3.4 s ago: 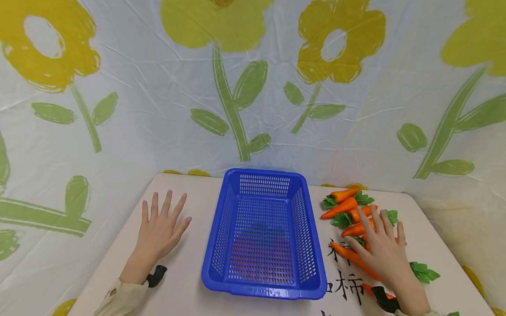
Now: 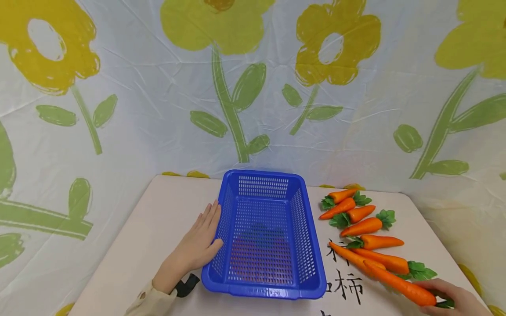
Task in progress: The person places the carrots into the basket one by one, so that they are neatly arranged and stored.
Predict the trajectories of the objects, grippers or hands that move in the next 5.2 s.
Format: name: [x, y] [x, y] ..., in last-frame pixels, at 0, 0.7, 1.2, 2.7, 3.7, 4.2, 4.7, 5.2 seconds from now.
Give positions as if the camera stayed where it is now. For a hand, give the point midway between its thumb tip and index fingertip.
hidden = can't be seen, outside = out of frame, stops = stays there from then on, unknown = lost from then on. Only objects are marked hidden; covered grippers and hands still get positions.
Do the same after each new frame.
long red-orange toy carrot: hidden [403, 242] [396, 212] [322, 161] [271, 174] [264, 186] [263, 197] [263, 199]

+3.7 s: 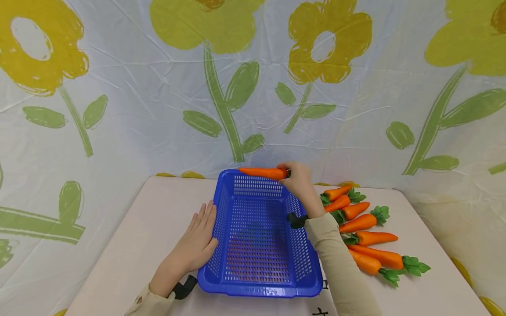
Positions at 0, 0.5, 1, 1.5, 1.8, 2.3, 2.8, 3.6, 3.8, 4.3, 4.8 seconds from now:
long red-orange toy carrot: [266, 173] [260, 185] [258, 196] stops
right hand: [280, 175] [274, 185] [273, 194] [274, 197] [273, 198] [271, 191] [278, 180] [334, 197] [354, 206] [384, 241] [375, 266]

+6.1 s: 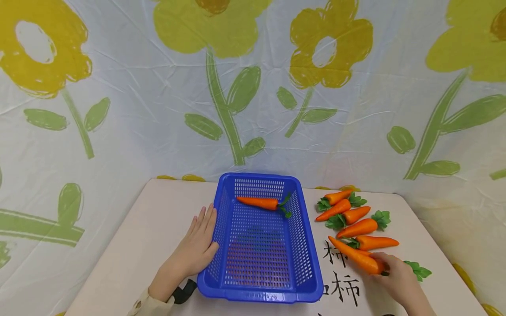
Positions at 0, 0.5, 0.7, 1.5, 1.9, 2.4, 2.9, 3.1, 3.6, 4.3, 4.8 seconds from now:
long light-orange toy carrot: [358, 257] [360, 244] [361, 235] [354, 203] [339, 189] [313, 171] [284, 161] [273, 162] [260, 179] [255, 207] [258, 217]
right hand: [374, 269] [376, 254] [377, 246] [371, 213] [356, 197] [329, 176] [298, 164] [287, 166] [274, 180] [267, 207] [272, 219]

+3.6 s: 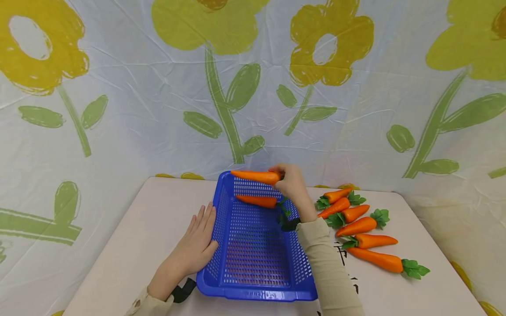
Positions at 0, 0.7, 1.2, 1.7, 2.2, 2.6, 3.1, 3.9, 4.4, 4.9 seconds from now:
long light-orange toy carrot: [259, 177] [254, 206] [257, 216] stops
right hand: [274, 179] [267, 206] [271, 217] [271, 217] [273, 217] [275, 206] [290, 196] [357, 209] unknown

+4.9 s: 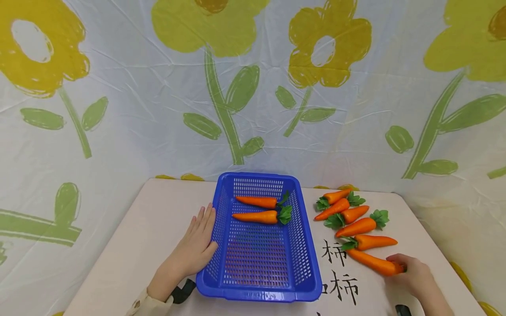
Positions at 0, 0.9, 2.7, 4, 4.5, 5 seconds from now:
long orange toy carrot: [376, 263] hidden [345, 193] [274, 190] [259, 208] hidden

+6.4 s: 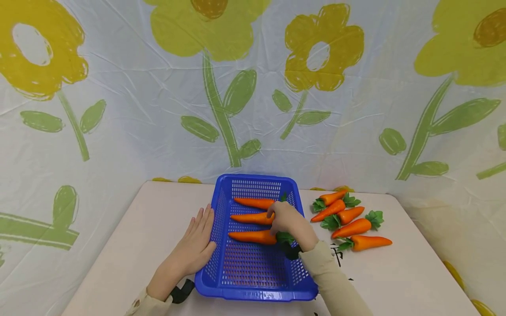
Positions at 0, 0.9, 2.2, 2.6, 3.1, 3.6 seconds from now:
right hand: [268, 227] [309, 206] [395, 233] [392, 244] unknown

